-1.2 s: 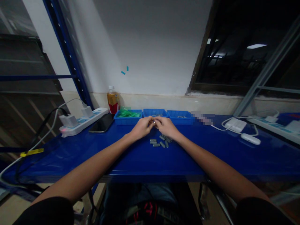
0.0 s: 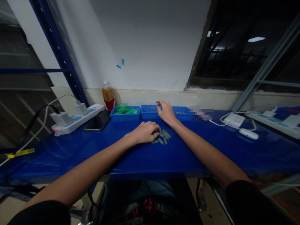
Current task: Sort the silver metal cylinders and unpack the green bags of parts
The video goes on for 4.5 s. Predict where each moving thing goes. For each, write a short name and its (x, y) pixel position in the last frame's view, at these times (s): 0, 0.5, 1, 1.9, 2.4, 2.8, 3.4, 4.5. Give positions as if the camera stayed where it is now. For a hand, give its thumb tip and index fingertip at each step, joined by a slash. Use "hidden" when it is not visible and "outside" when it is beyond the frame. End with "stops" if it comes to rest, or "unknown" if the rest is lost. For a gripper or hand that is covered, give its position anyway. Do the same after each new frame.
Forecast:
bunch of silver metal cylinders: (162, 137) (162, 137) (162, 137) (162, 131) (153, 129) (153, 129) (150, 130) (150, 130)
left hand: (159, 132)/(160, 130) (160, 134)/(157, 133) (156, 119)/(158, 122) (158, 131)/(159, 130) (155, 125)/(154, 122) (155, 133)/(155, 128) (149, 133)/(147, 127) (151, 108)/(152, 104)
right hand: (157, 107)/(155, 104) (158, 122)/(158, 124) (159, 112)/(159, 113) (165, 134)/(163, 130) (160, 121)/(156, 122) (162, 109)/(161, 106) (157, 121)/(155, 119) (157, 124)/(155, 120)

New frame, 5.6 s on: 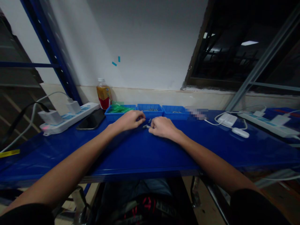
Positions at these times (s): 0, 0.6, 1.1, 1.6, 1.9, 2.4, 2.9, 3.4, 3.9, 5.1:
blue plastic tray: (150, 111) (150, 111) (150, 111) (152, 111) (151, 110) (155, 121) (153, 116) (152, 115) (151, 114) (150, 112)
bunch of silver metal cylinders: (147, 126) (153, 109) (153, 109) (153, 109) (153, 109) (155, 122) (153, 116) (151, 115) (151, 115) (150, 112)
bunch of small silver screws: (177, 112) (177, 112) hidden hidden hidden (177, 112) (174, 112) (169, 112) (177, 112) (171, 118)
left hand: (146, 119)/(146, 119) (151, 106)/(149, 103) (154, 122)/(151, 121) (152, 112)/(150, 106) (155, 120)/(151, 112) (153, 119)/(150, 119) (148, 122)/(147, 118) (149, 125)/(145, 118) (150, 122)/(146, 117) (148, 123)/(146, 115)
right hand: (149, 126)/(152, 127) (167, 137)/(165, 136) (162, 107)/(164, 105) (165, 112)/(167, 108) (167, 109)/(170, 116) (179, 112)/(187, 106) (176, 114)/(176, 113) (176, 114)/(175, 113) (188, 108)/(187, 106) (187, 109)/(181, 105)

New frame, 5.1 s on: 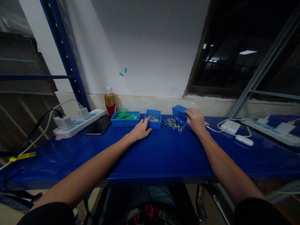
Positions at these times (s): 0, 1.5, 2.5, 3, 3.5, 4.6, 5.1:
blue plastic tray: (153, 119) (153, 121) (150, 126) (151, 126) (148, 132) (151, 124) (153, 121)
blue plastic tray: (182, 116) (188, 106) (173, 111) (176, 115) (183, 117) stops
bunch of silver metal cylinders: (153, 119) (153, 120) (150, 126) (150, 126) (149, 130) (152, 127) (157, 127)
left hand: (151, 129)/(149, 121) (151, 129)/(147, 123) (152, 136)/(142, 131) (152, 136)/(144, 132) (136, 135)/(136, 133) unknown
right hand: (188, 116)/(183, 112) (199, 111)/(198, 105) (181, 109)/(177, 105) (182, 108)/(182, 106) (156, 140)/(156, 118) (152, 110)/(150, 105) (153, 110)/(153, 104)

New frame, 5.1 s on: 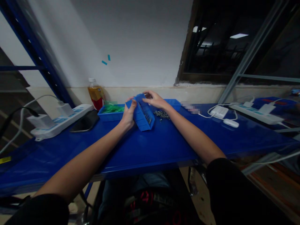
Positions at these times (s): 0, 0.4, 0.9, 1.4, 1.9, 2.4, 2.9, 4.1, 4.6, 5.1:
blue plastic tray: (142, 112) (147, 115) (145, 112) (147, 112) (149, 112) (153, 111) (154, 90) (147, 102) (148, 105) (148, 105)
bunch of silver metal cylinders: (147, 117) hidden hidden hidden (157, 121) (152, 125) stops
bunch of green plastic bags: (112, 108) (112, 108) (112, 108) (112, 108) (112, 108) (112, 108) (112, 108) (112, 108) (112, 108) (119, 109)
left hand: (134, 100)/(136, 98) (146, 106)/(139, 98) (145, 105)/(138, 97) (148, 104)/(142, 96) (151, 104)/(145, 96) (156, 105)/(156, 95) (151, 81)/(145, 74) (149, 112)/(147, 110) (124, 109)/(122, 105) (116, 104)/(112, 102)
right hand: (142, 100)/(142, 95) (157, 105)/(157, 105) (161, 103)/(156, 110) (161, 104)/(156, 111) (161, 105)/(156, 110) (157, 102)/(157, 109) (151, 100)/(151, 96) (155, 104)/(157, 102) (153, 103)/(156, 105) (161, 96)/(160, 100)

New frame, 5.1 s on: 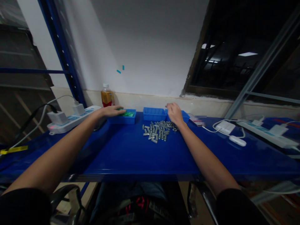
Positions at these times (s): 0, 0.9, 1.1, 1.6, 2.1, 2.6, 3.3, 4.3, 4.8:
blue plastic tray: (123, 117) (123, 116) (119, 113) (136, 121) (119, 113) (127, 110) (131, 111) (126, 113) (123, 113)
bunch of green plastic bags: (127, 114) (124, 112) (122, 108) (146, 126) (130, 129) stops
left hand: (125, 109)/(121, 106) (117, 119)/(115, 99) (117, 111)/(114, 88) (143, 117)/(156, 104) (129, 111)/(137, 104) (122, 109)/(120, 106) (125, 113)/(128, 111) (145, 109)/(146, 106) unknown
right hand: (168, 105)/(165, 109) (158, 113)/(159, 118) (158, 114)/(159, 118) (151, 116)/(150, 111) (147, 121)/(147, 116) (143, 127)/(144, 122) (161, 111)/(163, 109) (162, 109)/(163, 116) (162, 108)/(161, 114)

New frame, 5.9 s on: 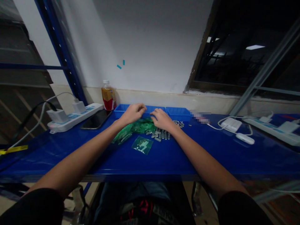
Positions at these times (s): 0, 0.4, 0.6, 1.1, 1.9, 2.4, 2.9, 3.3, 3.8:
small green plastic bag: (147, 117) (145, 114) (143, 112) (150, 108) (151, 111) (143, 110) (147, 112) (143, 108) (147, 109)
left hand: (146, 110)/(147, 112) (141, 109)/(141, 115) (141, 109)/(141, 107) (149, 116)/(149, 116) (147, 116)/(149, 117) (141, 109)/(140, 107) (146, 109)/(148, 117) (143, 110)/(142, 112) (144, 107)/(146, 116)
right hand: (152, 118)/(150, 116) (151, 115)/(150, 115) (147, 116)/(144, 114) (153, 108)/(150, 112) (152, 106)/(148, 113) (150, 119)/(144, 110) (152, 114)/(147, 113) (146, 114)/(145, 112) (151, 112)/(147, 110)

